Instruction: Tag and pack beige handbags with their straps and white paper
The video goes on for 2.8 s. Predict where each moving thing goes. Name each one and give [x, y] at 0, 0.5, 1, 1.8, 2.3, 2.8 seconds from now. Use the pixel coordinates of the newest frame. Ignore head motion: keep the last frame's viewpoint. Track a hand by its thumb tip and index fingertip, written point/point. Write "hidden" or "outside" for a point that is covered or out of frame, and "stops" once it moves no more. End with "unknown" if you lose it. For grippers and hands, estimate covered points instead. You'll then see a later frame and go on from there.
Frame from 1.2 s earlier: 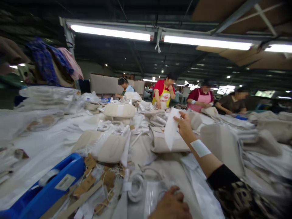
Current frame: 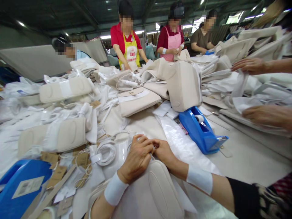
beige handbag with white paper band: [141, 195] [144, 203] [145, 200] [143, 206] [112, 214] outside
left hand: [149, 154]/[153, 157] [154, 155]/[163, 154] [158, 161]/[164, 160] [163, 158]/[162, 160] [102, 149]/[107, 138] [60, 195]/[64, 177]
right hand: [150, 150]/[145, 146] [197, 196]/[174, 182] [174, 181]/[171, 176] [156, 149]/[140, 147] [66, 177]/[47, 169] [61, 207]/[56, 213]

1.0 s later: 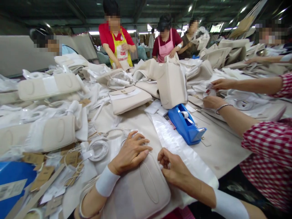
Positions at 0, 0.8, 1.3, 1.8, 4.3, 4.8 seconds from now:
beige handbag with white paper band: [137, 187] [135, 192] [105, 202] outside hidden hidden
left hand: [149, 152]/[154, 152] [153, 149]/[152, 152] [95, 144]/[99, 133] [49, 191]/[54, 174] [98, 99]/[95, 98] [99, 93]/[96, 93]
right hand: [162, 169]/[160, 165] [146, 139]/[132, 138] [58, 169]/[38, 162] [52, 201]/[46, 208] unknown

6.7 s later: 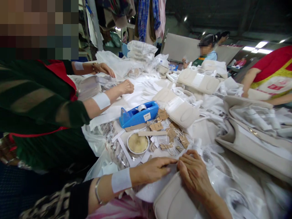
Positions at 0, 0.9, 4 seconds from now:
beige handbag with white paper band: [185, 201] [184, 206] [188, 186]
white paper sheet: [155, 186] [173, 169] hidden
left hand: [171, 172]/[182, 164] [167, 182]/[169, 174] [186, 187]/[184, 166]
right hand: [180, 161]/[181, 173] [179, 169]/[183, 180] outside

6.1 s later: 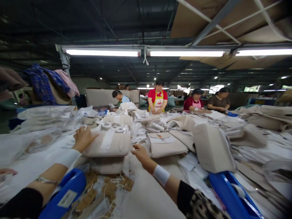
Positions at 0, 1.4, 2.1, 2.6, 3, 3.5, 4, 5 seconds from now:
beige handbag with wrapped straps: [166, 144] [168, 142] outside outside outside outside outside outside
left hand: [99, 132]/[97, 131] [172, 207]/[172, 189] outside [127, 218]/[130, 203] [128, 202]/[132, 191] [130, 196]/[134, 187] [136, 204]/[137, 194] [141, 194]/[142, 185]
right hand: [132, 152]/[132, 147] [152, 129]/[154, 127] unknown

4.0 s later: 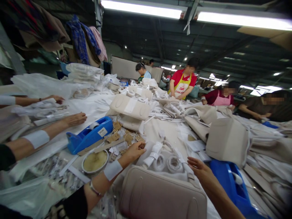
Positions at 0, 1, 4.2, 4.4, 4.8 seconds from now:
beige handbag with wrapped straps: [163, 192] [163, 194] [157, 191] [155, 192] [163, 199]
left hand: [146, 150]/[147, 146] [150, 148]/[152, 143] [142, 182]/[143, 180] [137, 178]/[142, 181] [150, 182]/[147, 176]
right hand: [189, 166]/[188, 160] [181, 153]/[178, 152] [170, 201]/[175, 188] [170, 200]/[174, 189] [184, 188]/[184, 177]

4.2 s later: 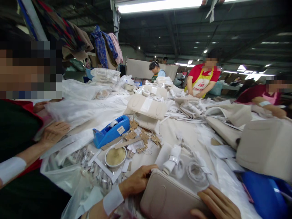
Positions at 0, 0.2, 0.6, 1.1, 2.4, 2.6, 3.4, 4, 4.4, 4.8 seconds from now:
beige handbag with wrapped straps: [176, 195] [177, 197] [189, 209] [187, 201] [187, 202] [186, 203] [189, 206] [187, 204] [192, 212] [186, 205]
left hand: [161, 183]/[161, 181] [156, 179]/[162, 182] [170, 185]/[166, 178] [169, 177]/[162, 173] [169, 177]/[163, 170] [170, 177]/[163, 168] [168, 176]/[161, 167] [164, 172]/[156, 164] [168, 178]/[163, 171] [167, 175]/[162, 171]
right hand: [194, 210]/[198, 196] [195, 209]/[198, 197] [212, 199]/[211, 187] [221, 202]/[212, 195] [215, 197]/[206, 191] unknown

